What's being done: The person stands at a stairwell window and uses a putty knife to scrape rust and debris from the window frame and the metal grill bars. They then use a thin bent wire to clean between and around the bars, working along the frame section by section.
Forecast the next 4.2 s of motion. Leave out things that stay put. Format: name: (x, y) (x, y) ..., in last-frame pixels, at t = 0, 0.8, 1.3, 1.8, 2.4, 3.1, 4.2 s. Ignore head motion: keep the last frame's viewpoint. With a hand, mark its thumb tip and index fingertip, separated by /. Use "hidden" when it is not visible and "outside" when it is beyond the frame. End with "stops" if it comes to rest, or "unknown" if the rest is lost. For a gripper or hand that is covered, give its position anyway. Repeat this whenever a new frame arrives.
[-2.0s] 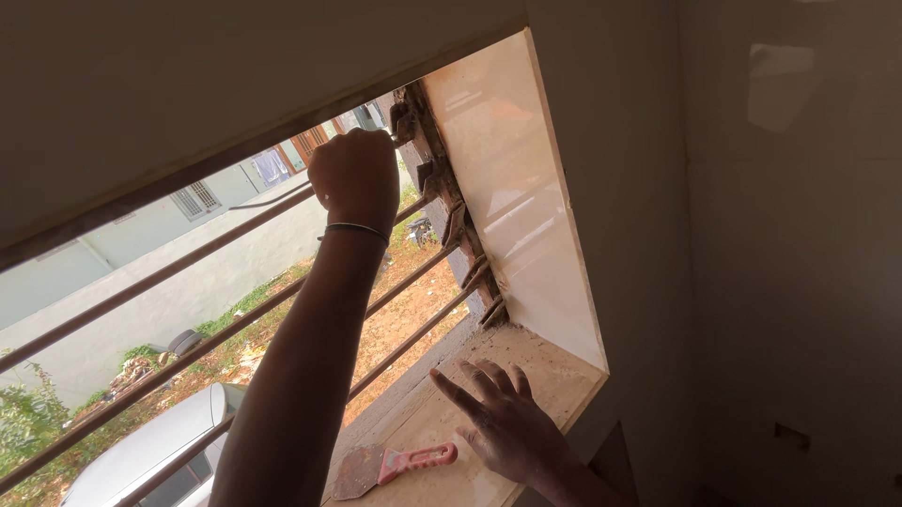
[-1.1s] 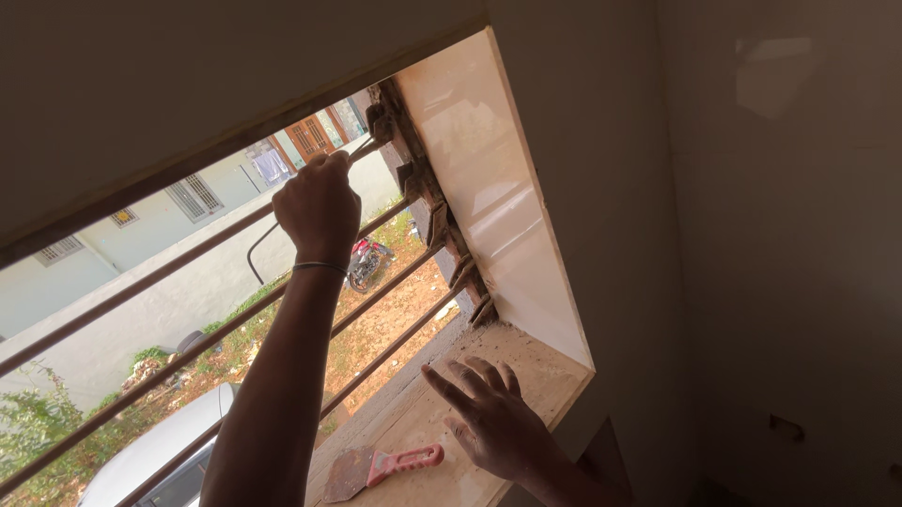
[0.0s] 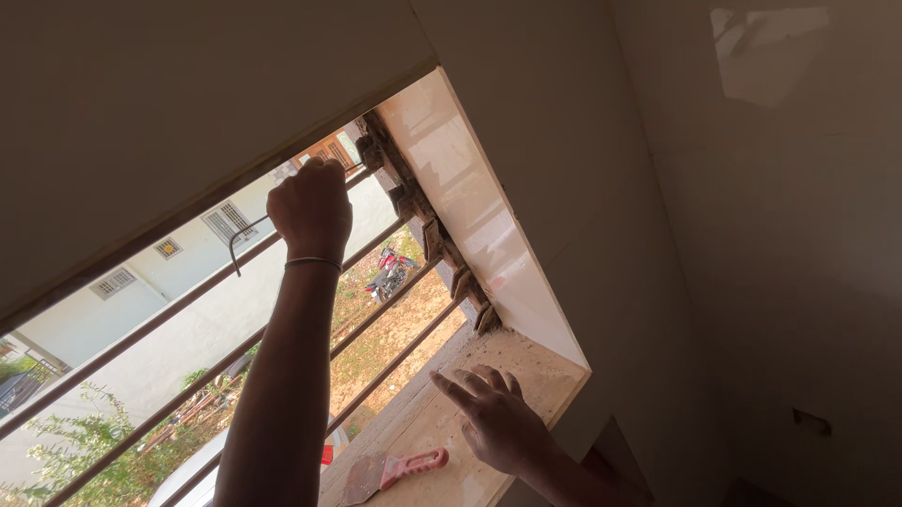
thin bent metal wire: (289, 206) (284, 204) (285, 206) (303, 220) (291, 224) (265, 226) (316, 174)
left hand: (318, 185)/(325, 190) (317, 186)/(323, 194) (316, 188)/(324, 198) (319, 190)/(337, 194) (326, 184)/(335, 192) (295, 183)/(307, 187) (338, 163)/(341, 172)

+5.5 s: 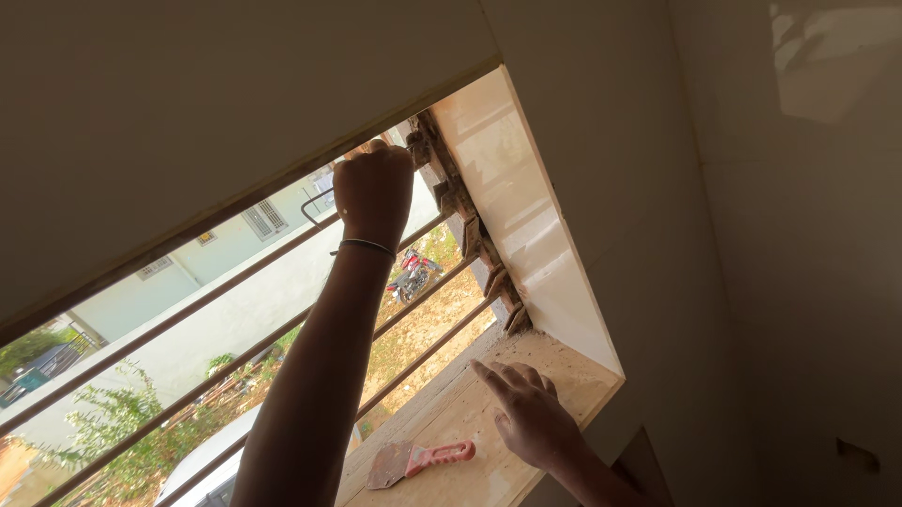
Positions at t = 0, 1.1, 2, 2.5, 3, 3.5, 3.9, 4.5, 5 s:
thin bent metal wire: (359, 176) (380, 170) (388, 191) (457, 376) (443, 413) (460, 422) (447, 416) (458, 418) (461, 422)
small dark piece of debris: hidden hidden hidden hidden hidden (485, 417) (501, 406) (500, 414) (498, 417)
left hand: (378, 164)/(380, 175) (408, 156)/(408, 152) (411, 171)/(407, 174) (472, 366)/(478, 350) (461, 405)/(464, 384) (474, 420)/(479, 386) (469, 414)/(474, 401) (481, 424)/(485, 410) (481, 422)/(485, 413)
right hand: (501, 418)/(477, 360) (505, 419)/(484, 357) (507, 419)/(489, 362) (505, 401)/(501, 355) (467, 434)/(465, 412) (483, 422)/(484, 414) (500, 409)/(504, 411) (507, 403)/(501, 405) (494, 430)/(497, 415)

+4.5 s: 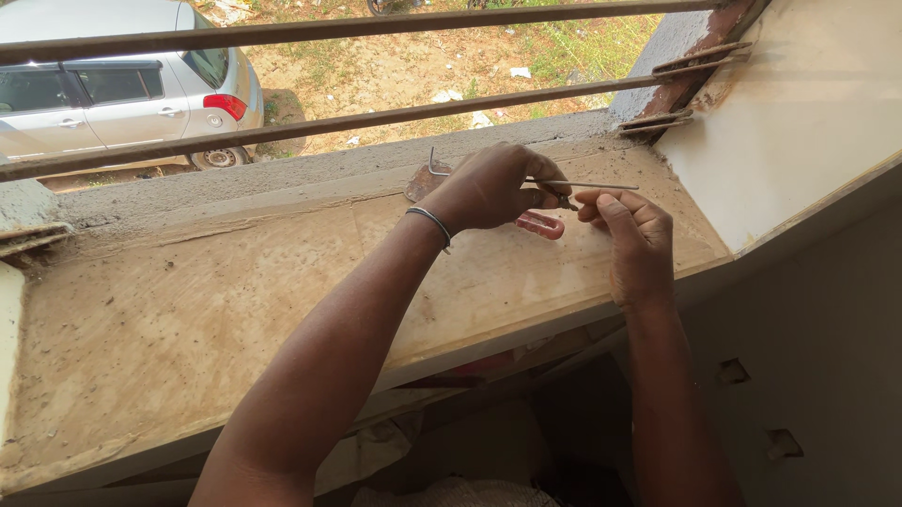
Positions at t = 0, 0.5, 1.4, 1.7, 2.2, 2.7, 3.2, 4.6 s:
thin bent metal wire: (530, 180) (525, 185) (472, 150) (473, 151) (494, 151) (507, 151) (499, 155) outside
small dark piece of debris: (567, 203) (560, 204) (631, 251) hidden hidden hidden hidden hidden
left hand: (555, 203)/(565, 192) (552, 200)/(557, 193) (522, 149)/(520, 136) (521, 149)/(515, 142) (532, 155)/(521, 160) (541, 162)/(528, 162) (531, 173)/(529, 172) outside
right hand: (597, 201)/(583, 197) (563, 216)/(571, 203) (659, 263)/(659, 250) (664, 233)/(669, 221) (816, 247)/(822, 223) (733, 237)/(744, 217) (681, 186)/(682, 182) (607, 192)/(611, 182)

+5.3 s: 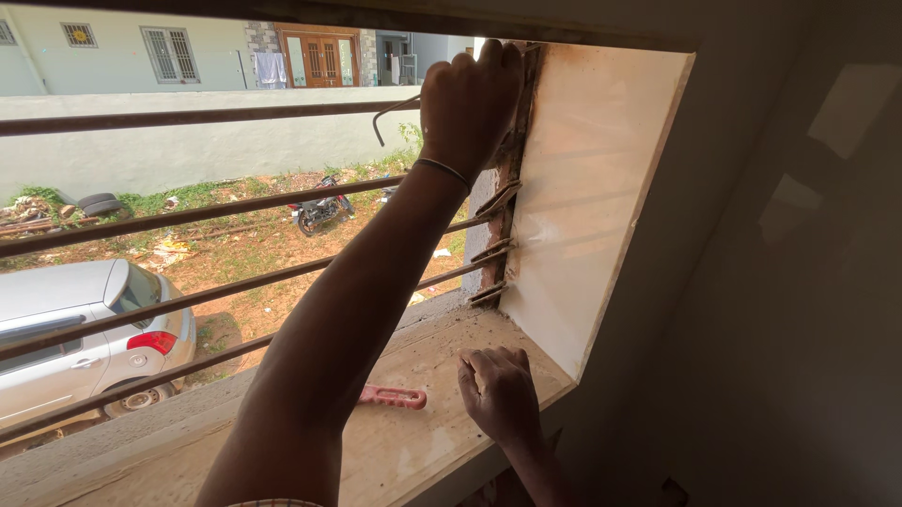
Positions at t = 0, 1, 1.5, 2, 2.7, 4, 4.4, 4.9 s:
thin bent metal wire: (444, 93) (423, 150) (437, 150) (423, 146) (406, 152) (417, 143) (423, 167) (472, 284)
left hand: (490, 79)/(489, 88) (455, 149)/(455, 163) (459, 156)/(457, 169) (462, 153)/(459, 166) (442, 145)/(452, 149) (451, 155)/(447, 164) (429, 171)/(433, 173) (462, 249)/(466, 254)
right hand: (461, 366)/(462, 357) (456, 367)/(458, 354) (453, 368)/(455, 356) (454, 368)/(456, 356) (457, 365)/(459, 358) (457, 367)/(459, 359) (464, 356)/(467, 344) (474, 344)/(515, 291)

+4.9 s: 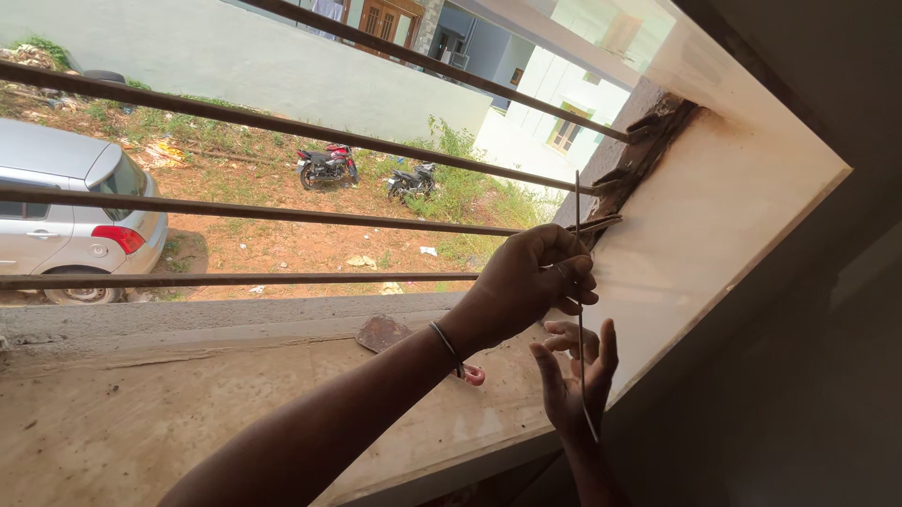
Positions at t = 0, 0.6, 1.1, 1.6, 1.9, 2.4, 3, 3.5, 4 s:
thin bent metal wire: (579, 296) (714, 176) (659, 137) (685, 153) (662, 151) (682, 140) (675, 139) (690, 139) (696, 129)
left hand: (585, 263)/(581, 268) (445, 139)/(417, 128) (453, 159)/(419, 166) (457, 150)/(432, 160) stops
right hand: (541, 348)/(602, 314) (665, 173)/(676, 183) (639, 145)/(644, 149) (671, 147)/(676, 158) (641, 154)/(641, 161) (648, 152)/(648, 160) (646, 153)/(645, 163) (656, 149)/(655, 158) (661, 148)/(658, 158)

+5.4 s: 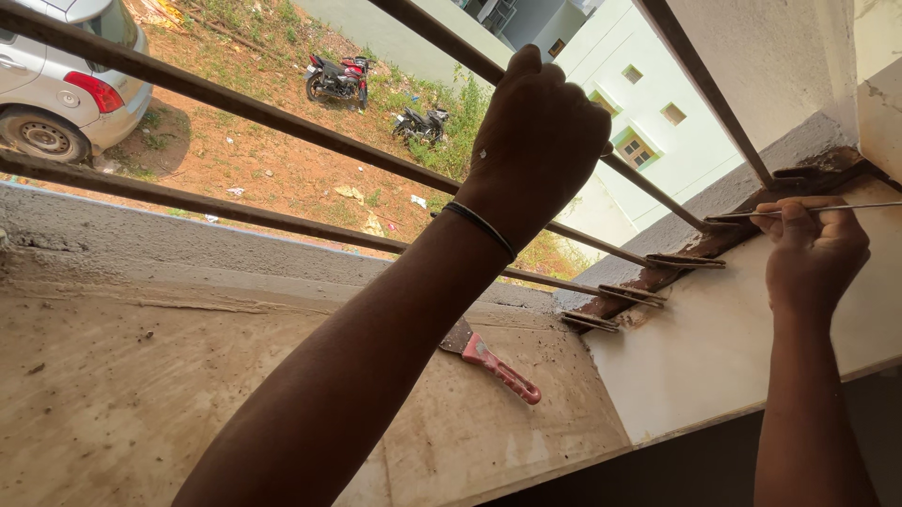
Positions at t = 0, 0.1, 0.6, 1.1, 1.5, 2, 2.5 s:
thin bent metal wire: (825, 208) (814, 206) (815, 204) (814, 210) (799, 189) (786, 207) (807, 212)
left hand: (592, 126)/(567, 144) (598, 133)/(568, 144) (601, 132)/(572, 143) (600, 130)/(575, 145) (602, 136)/(571, 142) (594, 121)/(574, 145) (600, 144)/(566, 140)
right hand: (787, 203)/(776, 211) (794, 205)/(782, 214) (783, 201)/(774, 208) (790, 209)/(778, 219) (763, 199)/(755, 210) (772, 207)/(762, 214) (762, 211)/(755, 218)

